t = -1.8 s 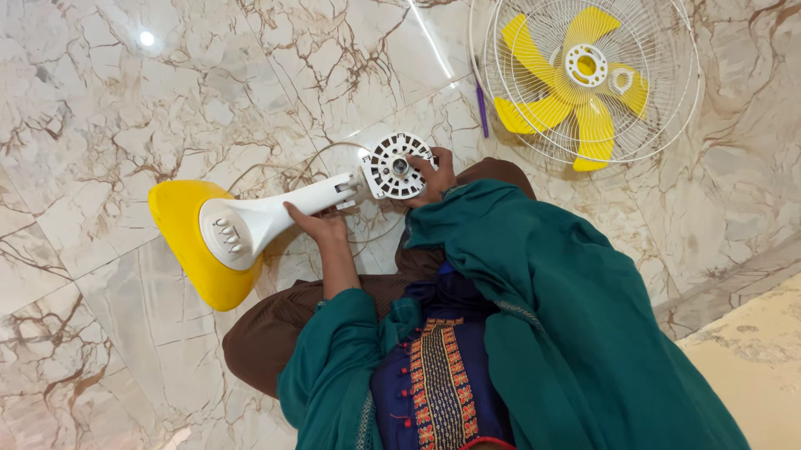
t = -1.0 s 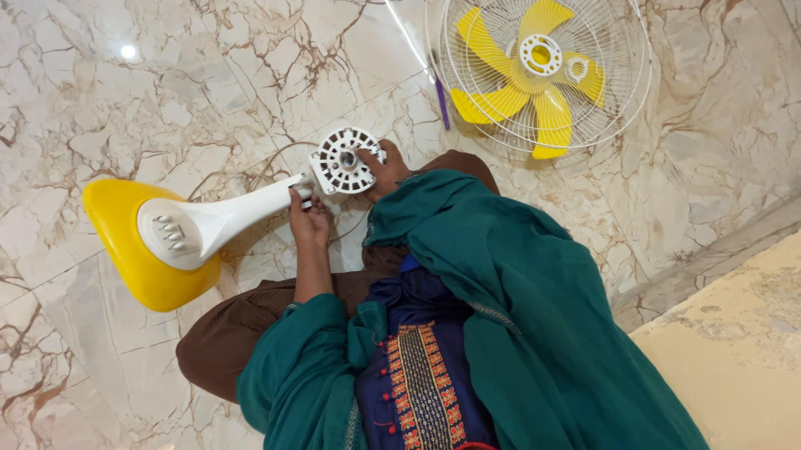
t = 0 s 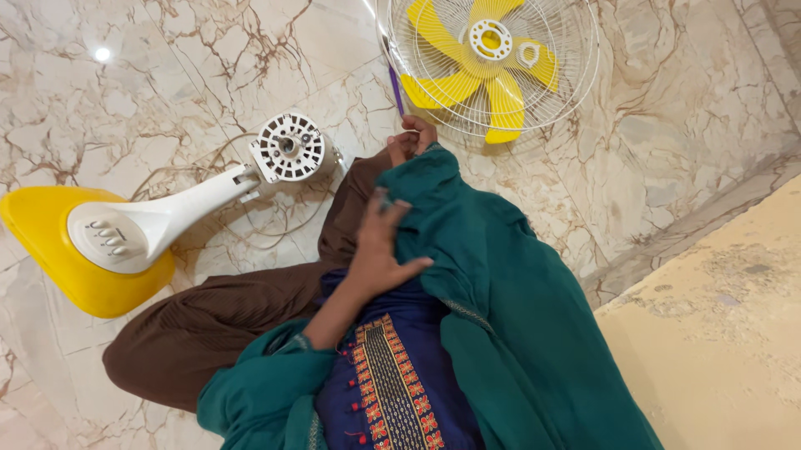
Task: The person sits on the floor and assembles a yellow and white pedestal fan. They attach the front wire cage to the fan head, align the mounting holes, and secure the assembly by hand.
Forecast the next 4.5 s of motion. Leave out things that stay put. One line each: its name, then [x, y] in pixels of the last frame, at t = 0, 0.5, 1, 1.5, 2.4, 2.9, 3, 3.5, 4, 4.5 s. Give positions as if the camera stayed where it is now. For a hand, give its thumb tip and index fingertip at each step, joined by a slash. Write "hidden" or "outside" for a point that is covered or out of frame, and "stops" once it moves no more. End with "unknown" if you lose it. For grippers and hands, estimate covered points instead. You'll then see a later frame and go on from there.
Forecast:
white wire fan cage: [489, 40] [489, 40] [489, 40] [489, 40] [489, 40] [489, 40] [489, 40] [484, 31] [362, 133] [247, 99]
left hand: [421, 255]/[396, 208] [260, 269]/[255, 260] [409, 280]/[396, 241] [400, 265]/[409, 239] [490, 287]/[489, 233] [340, 271]/[339, 236] [259, 271]/[255, 239] [247, 246]/[254, 234] [453, 194]/[443, 158] [387, 296]/[413, 297]
right hand: [387, 141]/[404, 117] [500, 123]/[506, 111] [442, 104]/[442, 94] [346, 179]/[346, 162] [295, 205]/[277, 189] [404, 159]/[399, 134] [432, 121]/[432, 90] [458, 110]/[461, 102] [472, 234]/[449, 229] [401, 173]/[381, 164]

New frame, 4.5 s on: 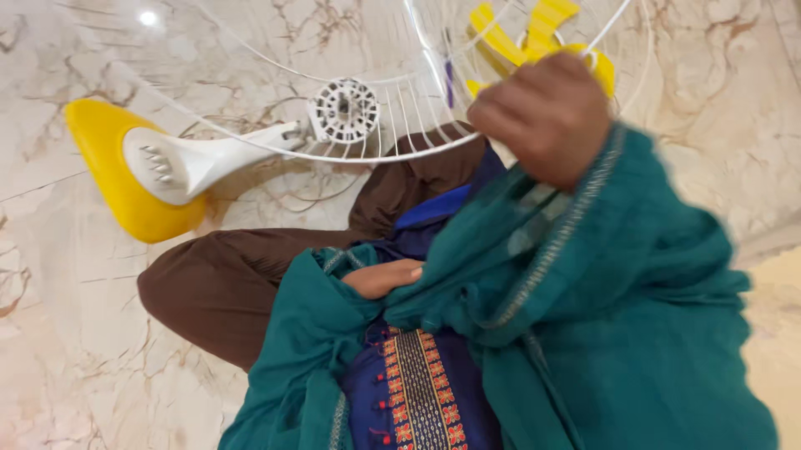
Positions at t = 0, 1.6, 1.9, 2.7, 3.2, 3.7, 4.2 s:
white wire fan cage: [338, 44] [345, 101] stops
white plastic lock nut: [587, 64] [587, 64] [587, 64] [587, 64] [587, 64] [578, 49] [602, 12]
left hand: [423, 272]/[445, 279] [167, 247]/[163, 240] [311, 191]/[310, 175] [195, 247]/[149, 194] [516, 287]/[539, 256] [527, 243]/[538, 213] [538, 225]/[553, 187]
right hand: [493, 130]/[478, 117] [391, 240]/[371, 200] [317, 278]/[307, 233] [641, 160]/[641, 145] [692, 108]/[683, 109] [567, 57]/[577, 33] [589, 16]/outside

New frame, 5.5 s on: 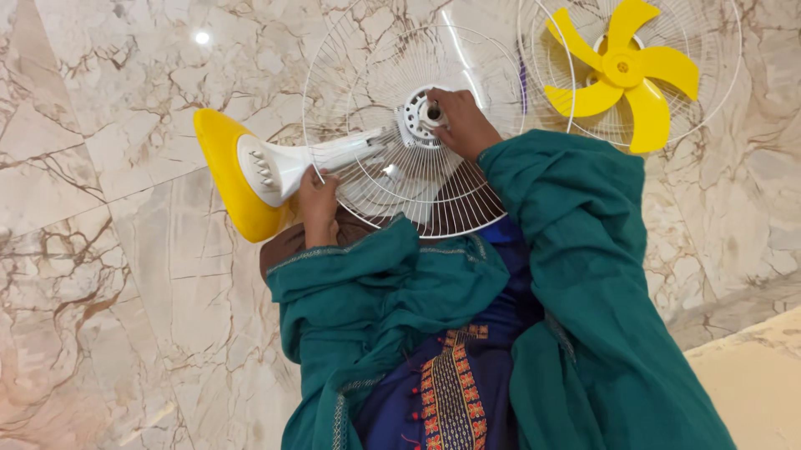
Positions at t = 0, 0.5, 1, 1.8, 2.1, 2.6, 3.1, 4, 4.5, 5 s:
left hand: [335, 179]/[317, 163] [341, 197]/[315, 163] stops
right hand: [434, 132]/[429, 95] [433, 137]/[422, 101] [430, 136]/[423, 104] [421, 137]/[427, 104] [419, 134]/[435, 109] [428, 133]/[419, 99] [416, 127]/[424, 101] [425, 134]/[423, 101] stops

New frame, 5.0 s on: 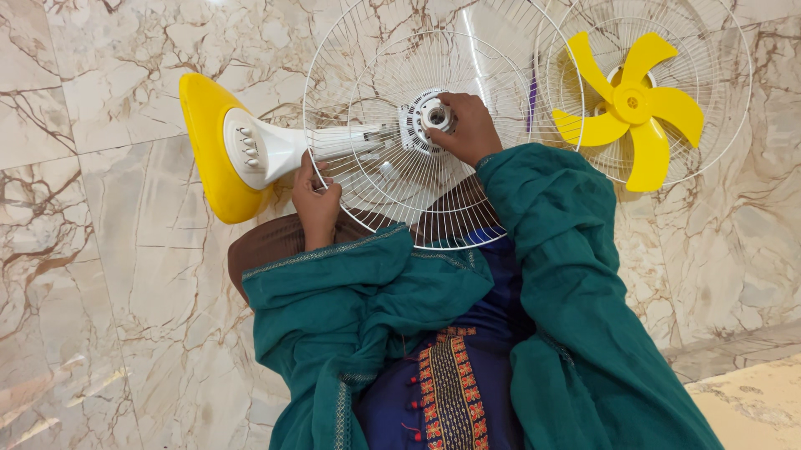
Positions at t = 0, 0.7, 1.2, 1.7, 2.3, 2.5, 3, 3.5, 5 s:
right hand: [430, 134]/[440, 99] [449, 133]/[432, 103] [453, 133]/[433, 105] [444, 146]/[433, 106] [443, 145]/[431, 109] [441, 148]/[431, 106] [438, 143]/[430, 108] [440, 146]/[434, 107] [421, 142]/[439, 100]

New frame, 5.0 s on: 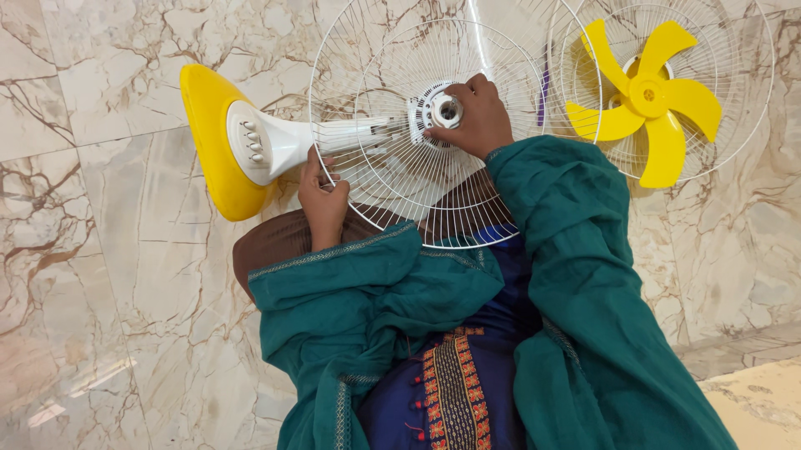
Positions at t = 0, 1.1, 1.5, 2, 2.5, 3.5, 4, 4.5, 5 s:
right hand: [428, 136]/[448, 93] [431, 137]/[450, 102] [428, 132]/[455, 102] [437, 140]/[448, 88] [431, 130]/[448, 99] [444, 141]/[446, 94] [434, 139]/[449, 99] [424, 128]/[458, 102] [430, 132]/[454, 105]

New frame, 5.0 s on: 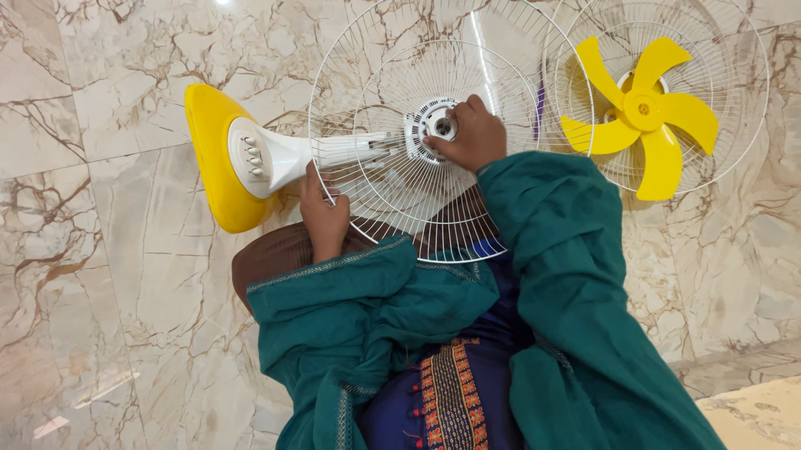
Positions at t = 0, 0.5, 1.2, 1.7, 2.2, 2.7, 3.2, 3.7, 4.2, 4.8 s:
left hand: [340, 198]/[311, 158] [339, 199]/[310, 159] [339, 199]/[310, 160] [338, 198]/[309, 163] [412, 156]/[427, 114] [420, 160]/[449, 121] [420, 156]/[453, 122] [421, 160]/[449, 118] [429, 171]/[423, 119] [430, 176]/[427, 122]
right hand: [427, 144]/[448, 117] [436, 148]/[446, 114] [433, 146]/[448, 111] [432, 149]/[451, 114] [434, 148]/[456, 128] [437, 148]/[438, 109] [434, 142]/[446, 108] [437, 151]/[443, 114] [441, 152]/[452, 115] [447, 151]/[443, 112]

